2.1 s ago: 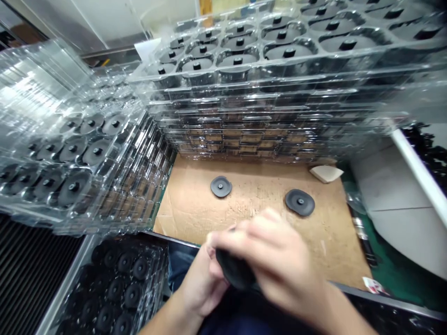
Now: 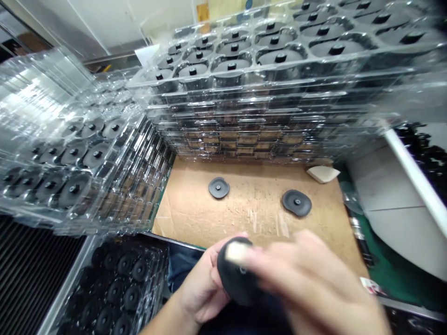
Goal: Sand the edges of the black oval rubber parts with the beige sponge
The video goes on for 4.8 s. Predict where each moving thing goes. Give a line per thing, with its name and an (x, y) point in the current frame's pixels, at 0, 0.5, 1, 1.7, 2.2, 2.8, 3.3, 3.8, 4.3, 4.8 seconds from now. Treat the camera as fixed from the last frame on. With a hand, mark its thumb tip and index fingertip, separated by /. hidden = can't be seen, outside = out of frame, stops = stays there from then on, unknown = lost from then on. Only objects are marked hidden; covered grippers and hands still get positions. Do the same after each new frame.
black oval rubber part: (240, 271) (234, 278) (230, 265) (222, 243) (227, 254) (226, 260) (217, 249) (231, 257) (226, 285) (239, 299)
beige triangular sponge: (237, 253) (237, 251) (210, 237) (210, 254) (251, 258) (238, 218) (246, 206) stops
left hand: (240, 267)/(248, 238) (245, 274)/(256, 253) (227, 261)/(240, 236) (216, 259)/(221, 222) (216, 270)/(225, 227) (217, 269)/(235, 234) (194, 243)/(225, 227) (239, 287)/(205, 220) (241, 328)/(215, 220) outside/(227, 224)
right hand: (272, 259)/(249, 240) (250, 257)/(224, 257) (246, 247)/(220, 242) (230, 271)/(209, 255) (261, 263)/(237, 249) (245, 222)/(227, 217) (254, 214)/(249, 206) (261, 237)/(252, 232) (238, 296)/(229, 281) (255, 319)/(259, 314)

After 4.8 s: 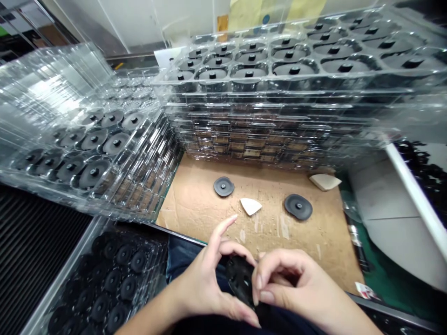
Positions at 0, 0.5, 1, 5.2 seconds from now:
black oval rubber part: (243, 281) (260, 261) (274, 254) hidden
left hand: (256, 330)/(233, 217) (272, 319)/(256, 224) (285, 306)/(270, 231) unknown
right hand: (258, 298)/(262, 292) (279, 272)/(283, 270) (294, 258)/(298, 256) unknown

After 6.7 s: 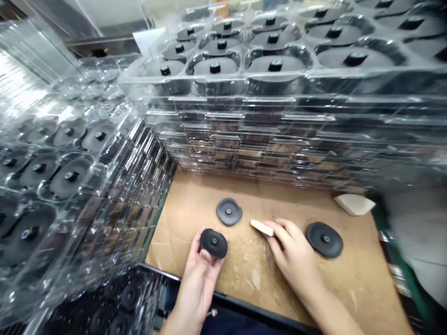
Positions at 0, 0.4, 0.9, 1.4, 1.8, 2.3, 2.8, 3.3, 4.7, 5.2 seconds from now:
black oval rubber part: (214, 243) (215, 243) (215, 243) (216, 244) (216, 245) (218, 244) (234, 265) outside outside (253, 311)
beige triangular sponge: (262, 227) (223, 260) (223, 263) (227, 247) (223, 249) (222, 235) (267, 273) outside outside (274, 292)
left hand: (203, 248)/(205, 230) (211, 248)/(206, 230) (212, 247)/(207, 229) (213, 248)/(207, 229) (212, 247)/(207, 229) (213, 250)/(208, 229) (229, 275)/(227, 243) outside/(252, 281) unknown
right hand: (270, 235)/(262, 227) (230, 249)/(221, 248) (231, 248)/(221, 247) (233, 246)/(223, 241) (225, 240)/(216, 238) (231, 239)/(221, 234) (270, 285)/(255, 270) outside outside (278, 300)/(269, 276)

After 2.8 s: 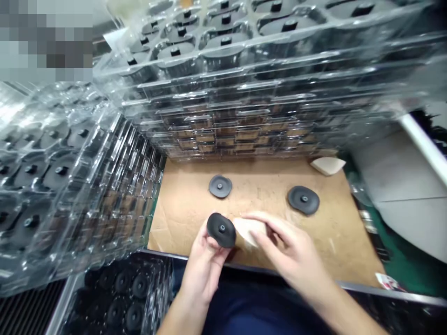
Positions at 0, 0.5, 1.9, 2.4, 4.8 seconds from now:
black oval rubber part: (221, 230) (239, 272) outside (234, 255) (271, 331)
beige triangular sponge: (249, 230) (249, 312) (273, 275) (263, 251) (240, 300)
left hand: (215, 236)/(216, 215) (249, 288)/(233, 235) outside/(310, 317) (220, 259)/(230, 233) outside/(263, 261)
right hand: (250, 237)/(239, 229) (256, 291)/(233, 285) (299, 301)/(270, 302) (265, 256)/(258, 239) (307, 328)/(255, 312)

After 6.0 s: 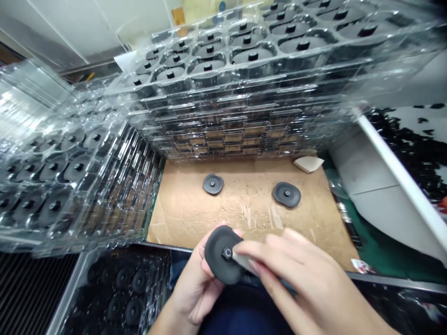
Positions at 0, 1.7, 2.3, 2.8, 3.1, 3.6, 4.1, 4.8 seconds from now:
black oval rubber part: (226, 254) (234, 267) (235, 267) (242, 280) (240, 274) (213, 240) (221, 234) (232, 254)
beige triangular sponge: (244, 261) (225, 229) (286, 239) (226, 261) (226, 253) (245, 227) (206, 248) (240, 221)
left hand: (215, 262)/(224, 227) (234, 273)/(239, 237) (220, 273)/(237, 233) (239, 274)/(253, 258) (242, 274)/(251, 250) (195, 247)/(210, 217) (213, 244)/(217, 218) (221, 260)/(231, 224)
right hand: (261, 261)/(234, 255) (256, 240)/(229, 241) (283, 242)/(268, 226) (255, 264)/(224, 268) (258, 259)/(226, 262) (250, 228)/(239, 222) (230, 254)/(208, 242) (262, 222)/(238, 218)

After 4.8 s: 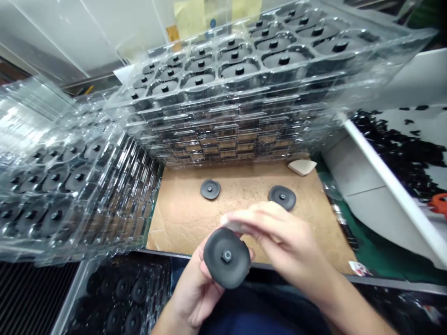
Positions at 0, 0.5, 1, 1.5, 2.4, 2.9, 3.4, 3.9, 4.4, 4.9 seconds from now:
black oval rubber part: (227, 258) (229, 257) (219, 243) (221, 249) (221, 245) (222, 250) (233, 274) (238, 279) (214, 257) (210, 259)
beige triangular sponge: (234, 225) (276, 243) (230, 226) (256, 230) (258, 234) (260, 236) (262, 237) (264, 239) (241, 252) (219, 288)
left hand: (215, 264)/(227, 229) (221, 263)/(228, 229) (206, 252)/(212, 226) (209, 256)/(215, 224) (211, 251)/(215, 220) (227, 262)/(226, 230) (233, 267)/(241, 256) (235, 269)/(249, 249) (194, 257)/(211, 233) (205, 267)/(207, 232)
right hand: (255, 226)/(232, 222) (275, 248)/(261, 235) (243, 226)/(230, 220) (256, 239)/(241, 227) (258, 232)/(245, 222) (230, 258)/(208, 246) (237, 244)/(217, 251) (268, 242)/(254, 231) (249, 241)/(238, 239) (224, 281)/(205, 278)

